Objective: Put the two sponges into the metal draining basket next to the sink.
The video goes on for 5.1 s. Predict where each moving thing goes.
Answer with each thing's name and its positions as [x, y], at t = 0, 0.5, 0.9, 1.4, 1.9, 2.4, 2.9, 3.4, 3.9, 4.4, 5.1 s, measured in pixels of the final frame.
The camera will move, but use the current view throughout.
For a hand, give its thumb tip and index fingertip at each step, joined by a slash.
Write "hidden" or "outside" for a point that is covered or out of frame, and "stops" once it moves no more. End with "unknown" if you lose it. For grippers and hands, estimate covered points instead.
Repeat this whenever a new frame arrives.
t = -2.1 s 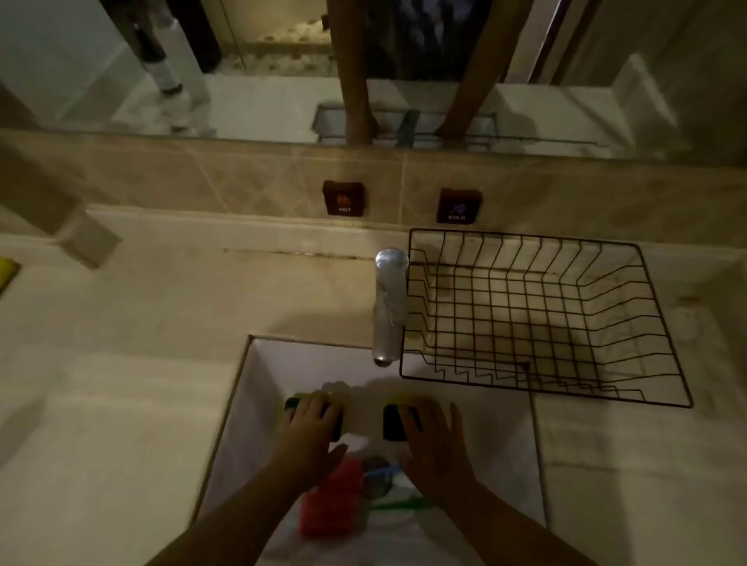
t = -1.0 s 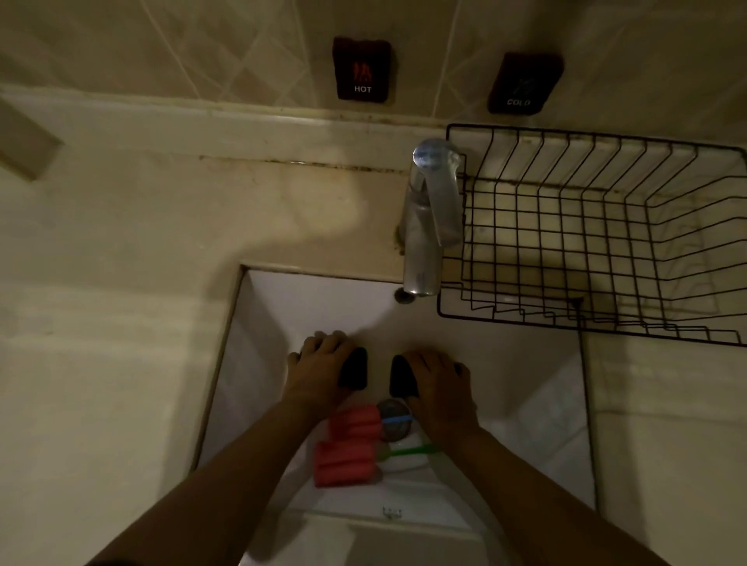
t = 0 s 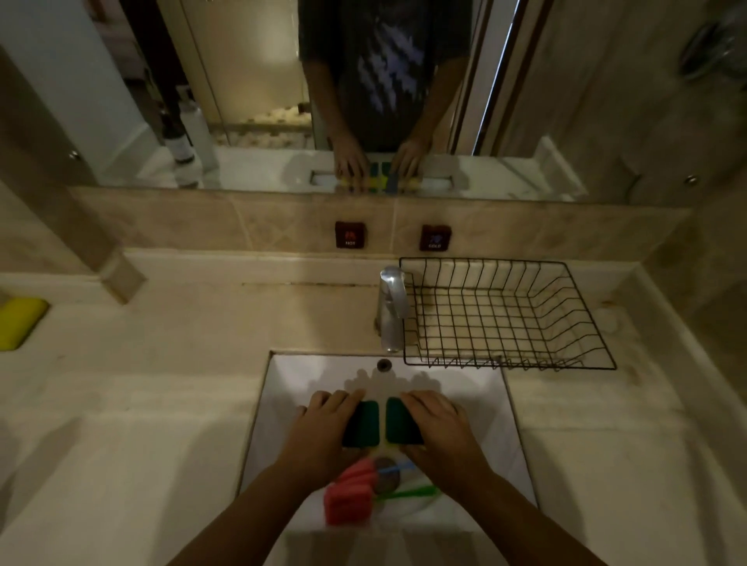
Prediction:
green and yellow sponge: [348, 424] [363, 423] [382, 426] [429, 388] [468, 326] [456, 302] [449, 294] [446, 295] [445, 296] stops
green and yellow sponge: [416, 421] [436, 427] [457, 436] [497, 399] [521, 329] [496, 305] [487, 296] [485, 296] [484, 296] [489, 300] [489, 300]
left hand: [371, 448]/[362, 387] [392, 449]/[384, 397] [401, 457]/[403, 393] [441, 413]/[445, 357] [473, 339]/[475, 304] [463, 312]/[459, 288] [450, 300]/[450, 274] [449, 302]/[446, 281] [448, 303]/[446, 282] [450, 316]/[454, 303] [442, 359]/[444, 342]
right hand: [398, 441]/[401, 392] [421, 447]/[414, 388] [440, 456]/[440, 388] [490, 420]/[483, 362] [517, 345]/[515, 319] [495, 317]/[490, 297] [489, 308]/[483, 291] [486, 312]/[481, 294] [479, 309]/[481, 295] [499, 315]/[490, 293] [490, 360]/[490, 340]

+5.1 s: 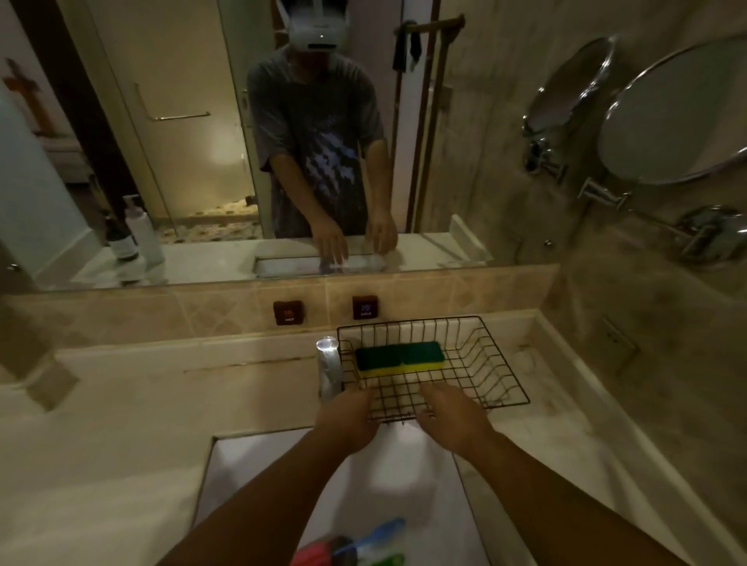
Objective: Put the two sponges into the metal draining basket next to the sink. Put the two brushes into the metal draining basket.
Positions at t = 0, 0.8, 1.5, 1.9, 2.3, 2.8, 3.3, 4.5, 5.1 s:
red sponge brush with blue handle: [348, 546] [348, 546] [348, 546] [348, 546] [339, 550] [342, 560] [347, 539] [338, 386] [329, 359]
red sponge brush with green handle: [376, 564] [376, 564] [376, 564] [376, 564] outside outside outside [328, 431] [316, 407]
left hand: [376, 415]/[377, 399] [353, 466]/[348, 440] [346, 556]/[335, 547] [349, 563]/[348, 558] outside outside outside [365, 415]/[355, 417] [361, 384]/[346, 391]
right hand: [417, 408]/[416, 390] [393, 466]/[394, 436] [370, 552]/[371, 527] [371, 552]/[370, 531] [365, 548]/[359, 533] [354, 553]/[360, 551] [360, 538]/[363, 540] [363, 384]/[362, 385] [357, 354]/[359, 362]

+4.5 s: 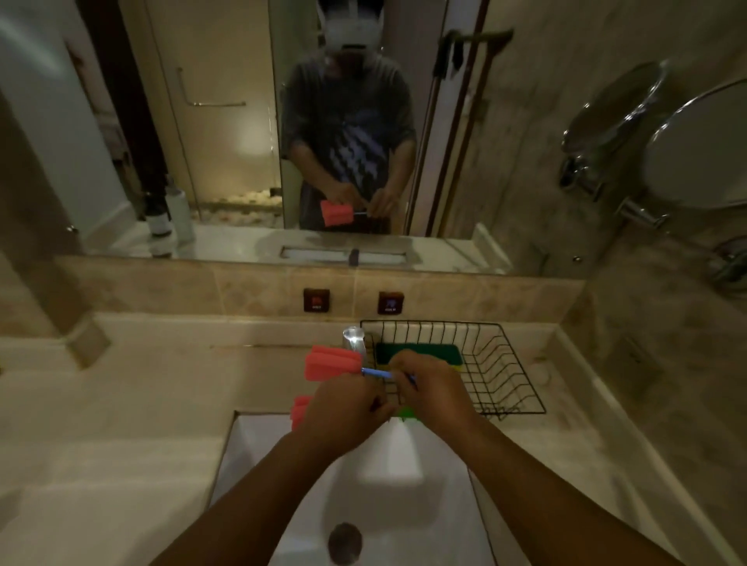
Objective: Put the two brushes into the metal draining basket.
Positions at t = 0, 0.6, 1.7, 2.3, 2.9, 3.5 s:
red sponge brush with blue handle: [370, 371] [366, 344] [440, 345] [423, 370] stops
red sponge brush with green handle: [358, 412] [352, 387] [434, 375] [423, 393] [421, 404] [422, 405]
left hand: [395, 401]/[383, 403] [395, 370]/[379, 375] [463, 366]/[455, 369] [443, 381]/[442, 378] [437, 394]/[438, 390] [434, 393]/[435, 392]
right hand: [393, 372]/[392, 374] [391, 343]/[394, 350] [454, 346]/[457, 352] [440, 372]/[441, 376] [438, 378]/[439, 379] [434, 373]/[434, 377]

